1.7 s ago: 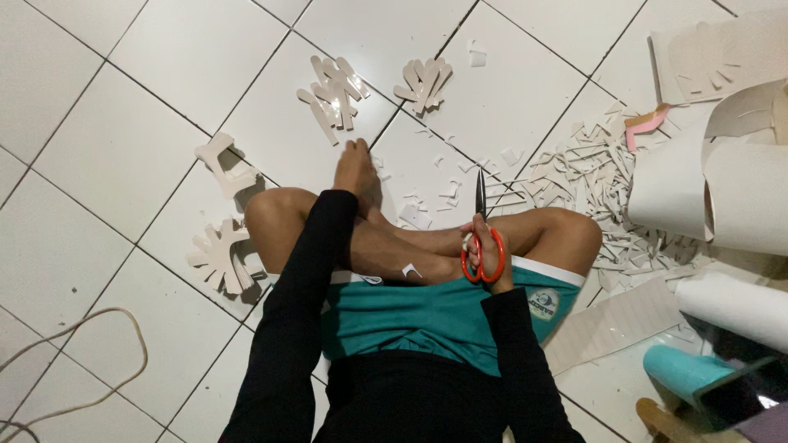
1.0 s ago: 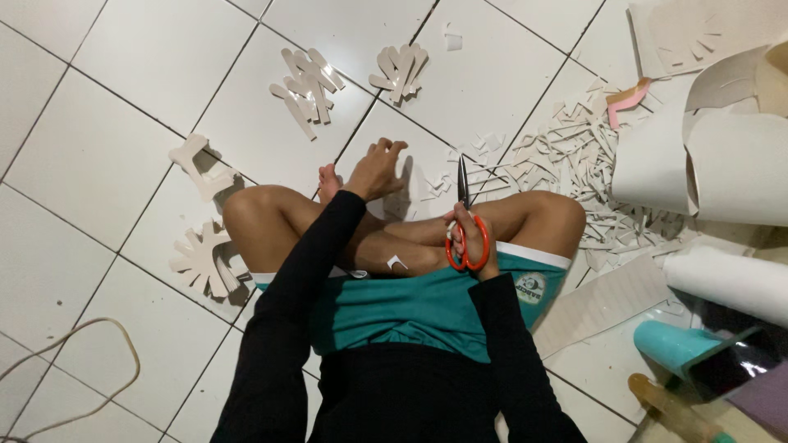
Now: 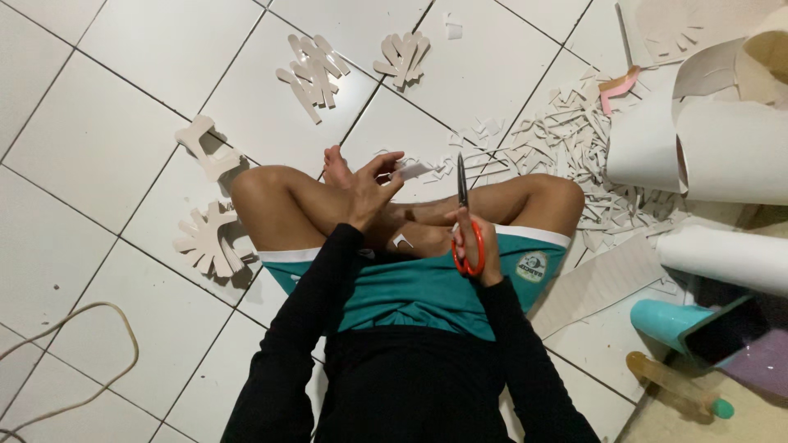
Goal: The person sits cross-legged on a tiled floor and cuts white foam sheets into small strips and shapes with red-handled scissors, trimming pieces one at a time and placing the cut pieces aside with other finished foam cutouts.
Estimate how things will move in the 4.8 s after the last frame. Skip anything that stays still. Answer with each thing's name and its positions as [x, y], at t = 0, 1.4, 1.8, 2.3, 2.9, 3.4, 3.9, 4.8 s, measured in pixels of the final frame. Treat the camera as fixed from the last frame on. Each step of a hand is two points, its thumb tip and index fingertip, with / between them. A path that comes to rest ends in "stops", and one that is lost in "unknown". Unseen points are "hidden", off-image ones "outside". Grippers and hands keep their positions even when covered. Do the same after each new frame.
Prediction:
red-handled scissors: [465, 221] [480, 221] [483, 215] [465, 195] [430, 172] [485, 168] [429, 162] [423, 167]
small white foam rectangle: [412, 170] [399, 116] stops
left hand: [404, 174]/[400, 153] [397, 126]/[390, 115] [371, 144]/[367, 131] [411, 182]/[411, 156] [392, 226]/[401, 216] [421, 176]/[419, 155] [391, 166]/[386, 153] [403, 187]/[407, 154]
right hand: [463, 209]/[446, 220] [485, 203]/[465, 218] [488, 186]/[466, 202] [454, 177]/[448, 192] [415, 162]/[408, 173] [477, 158]/[469, 163] [407, 175]/[422, 164] [405, 188]/[419, 163]

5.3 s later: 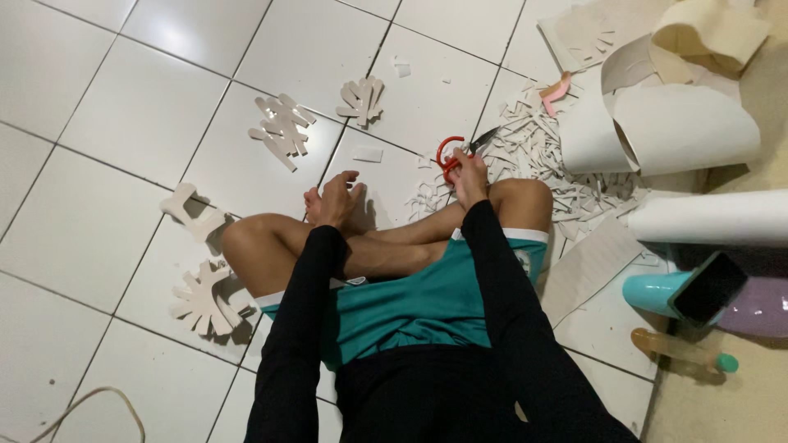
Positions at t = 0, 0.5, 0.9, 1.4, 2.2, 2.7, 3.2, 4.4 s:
red-handled scissors: [463, 153] [484, 151] stops
small square white foam scrap: [401, 68] [401, 68] [428, 80] [466, 98] [477, 113] [477, 113] [477, 113] hidden
bunch of tiny white foam trimmings: [427, 197] [427, 197] [427, 197] [427, 197] [421, 192] [435, 123] [432, 114] [433, 125]
left hand: [367, 177]/[360, 162] [368, 167]/[353, 142] [363, 158]/[351, 140] [365, 154]/[355, 140] [401, 210]/[391, 210] [406, 178]/[402, 169] [402, 180]/[398, 174] [266, 146]/[255, 135]
right hand: [453, 137]/[460, 141] [419, 125]/[444, 99] [379, 58]/[386, 23] [435, 109]/[457, 87] [419, 207]/[425, 178] [420, 163]/[424, 162] [400, 145]/[394, 113] [313, 164]/[319, 130]

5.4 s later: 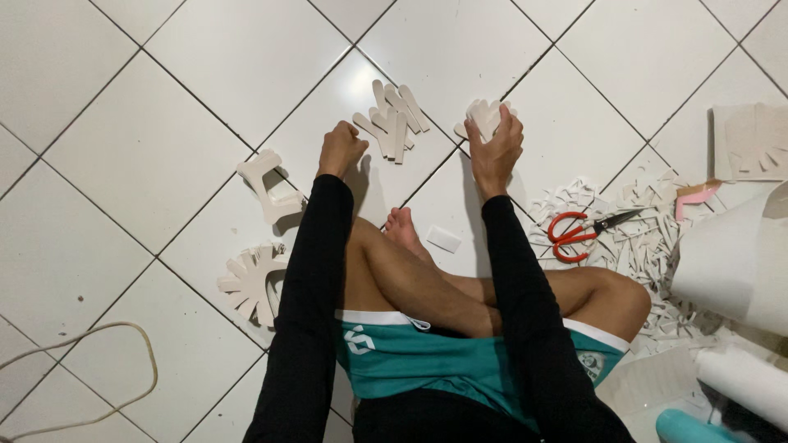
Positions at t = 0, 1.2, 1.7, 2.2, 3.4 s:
pile of long foam strips: [393, 119] [411, 163] [413, 158] [421, 164] [422, 170]
fan-shaped pile of short foam strips: [484, 121] [489, 133] [489, 133] [489, 133] [484, 200]
left hand: [371, 139]/[357, 129] [374, 146]/[379, 116] [403, 185]/[395, 111] [413, 171]/[408, 110] [409, 185]/[383, 153]
right hand: [464, 118]/[497, 102] [429, 193]/[455, 171] [410, 173]/[436, 138] [407, 192]/[436, 146] [472, 213]/[486, 182]

